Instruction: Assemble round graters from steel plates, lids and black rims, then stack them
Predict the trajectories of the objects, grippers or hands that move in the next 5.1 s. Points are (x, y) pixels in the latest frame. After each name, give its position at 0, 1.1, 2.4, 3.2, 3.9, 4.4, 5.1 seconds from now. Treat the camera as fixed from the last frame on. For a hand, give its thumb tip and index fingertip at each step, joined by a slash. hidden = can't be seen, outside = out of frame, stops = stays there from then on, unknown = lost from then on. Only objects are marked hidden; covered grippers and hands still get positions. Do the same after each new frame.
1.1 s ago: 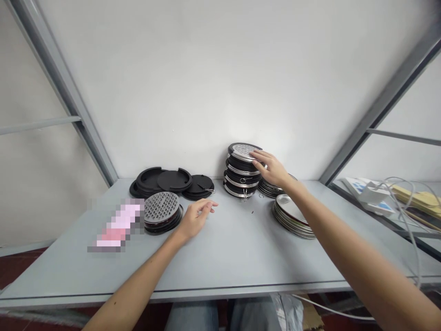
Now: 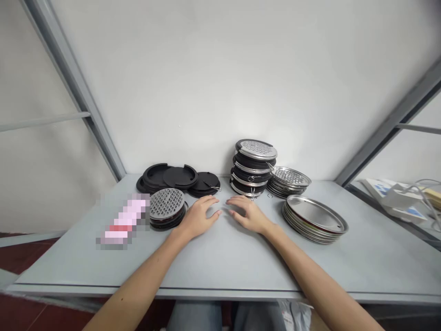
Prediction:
plain steel base plate: (316, 214) (316, 214) (316, 214) (318, 215) (277, 202) (240, 217) (231, 213)
left hand: (219, 212)/(220, 202) (220, 222)/(221, 212) (220, 224)/(220, 210) (220, 224)/(220, 211) (220, 223)/(220, 211) (217, 221)/(222, 202) (215, 214)/(219, 213)
right hand: (230, 212)/(225, 205) (232, 214)/(227, 206) (236, 213)/(231, 206) (289, 202)/(280, 185) (268, 209)/(252, 202) (237, 238)/(223, 239) (241, 209)/(237, 202)

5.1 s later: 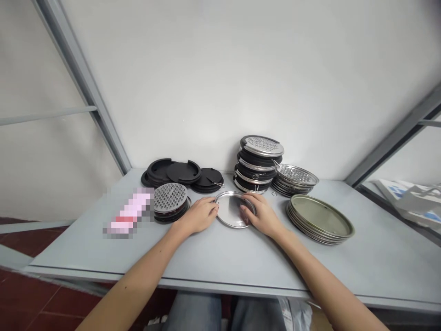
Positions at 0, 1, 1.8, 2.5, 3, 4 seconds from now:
perforated grater disc: (170, 197) (170, 197) (170, 197) (170, 197) (172, 194) (207, 196)
left hand: (218, 209)/(221, 209) (219, 215)/(226, 207) (227, 230)/(225, 207) (225, 214)/(228, 198) (190, 189)/(175, 176) (220, 208)/(216, 179)

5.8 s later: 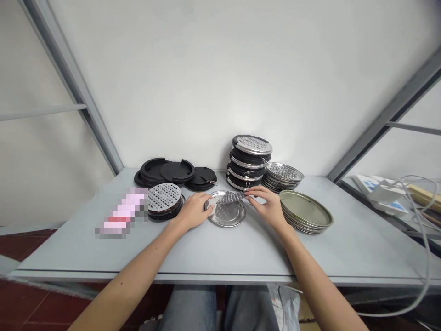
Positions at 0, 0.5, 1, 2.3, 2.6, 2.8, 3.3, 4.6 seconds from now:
perforated grater disc: (227, 198) (228, 203) (227, 205) stops
left hand: (213, 206)/(215, 199) (214, 204)/(214, 200) (214, 208)/(215, 204) (164, 175)/(154, 171) (165, 176)/(153, 175) (163, 172)/(156, 169) (224, 226)/(227, 211) (219, 223)/(220, 214)
right hand: (249, 197)/(245, 195) (246, 204)/(242, 198) (249, 202)/(241, 196) (241, 205)/(238, 201) (241, 206)/(238, 200) (242, 205)/(238, 200) (241, 205)/(238, 199) (237, 203)/(236, 197)

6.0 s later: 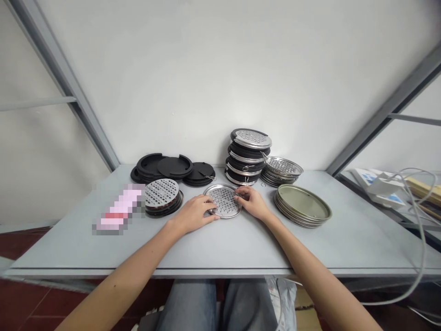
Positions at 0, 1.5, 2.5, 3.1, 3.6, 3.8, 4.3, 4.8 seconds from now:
plain steel base plate: (223, 202) (224, 207) (225, 212) stops
perforated grater disc: (223, 200) (224, 206) (225, 211) stops
left hand: (219, 217)/(219, 209) (220, 231)/(222, 198) (220, 235)/(221, 199) (223, 234)/(223, 198) (223, 234)/(223, 198) stops
right hand: (235, 196)/(233, 194) (235, 199)/(230, 196) (231, 202)/(228, 195) (229, 202)/(227, 194) (229, 203)/(227, 195) (229, 203)/(226, 195) stops

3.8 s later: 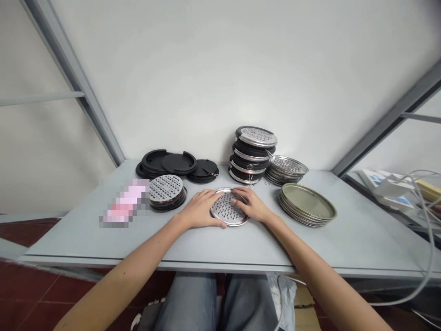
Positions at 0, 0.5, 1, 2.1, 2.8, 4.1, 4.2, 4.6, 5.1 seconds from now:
left hand: (226, 230)/(226, 194) (227, 230)/(226, 193) (227, 230)/(227, 192) (224, 222)/(222, 191) (222, 229)/(222, 195) (222, 223)/(222, 195) (221, 222)/(222, 196) (222, 220)/(222, 196) (220, 213)/(222, 197)
right hand: (233, 200)/(230, 193) (233, 199)/(230, 193) (234, 197)/(230, 193) (239, 194)/(236, 195) (239, 196)/(237, 198) (247, 191)/(246, 191) (248, 189)/(247, 191) (249, 189)/(247, 189) (245, 194)/(241, 194)

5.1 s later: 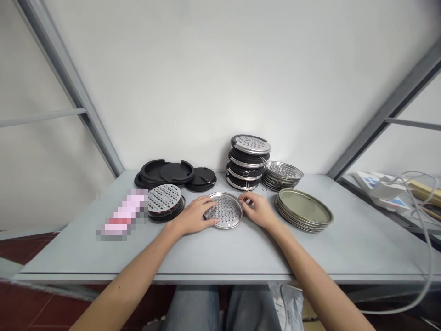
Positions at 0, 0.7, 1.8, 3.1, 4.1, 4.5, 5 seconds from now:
perforated steel lid: (284, 171) (284, 171) (281, 171) (262, 179) (224, 201) (224, 204) (223, 208)
left hand: (218, 222)/(219, 205) (218, 219)/(219, 206) (219, 230)/(219, 203) (219, 219)/(214, 187) (220, 225)/(210, 184) (219, 227)/(213, 189) (219, 233)/(215, 199)
right hand: (242, 201)/(238, 201) (255, 191)/(251, 189) (280, 177)/(278, 177) (282, 172)/(276, 170) (237, 191)/(234, 183) (233, 197)/(232, 188) (230, 202)/(230, 199)

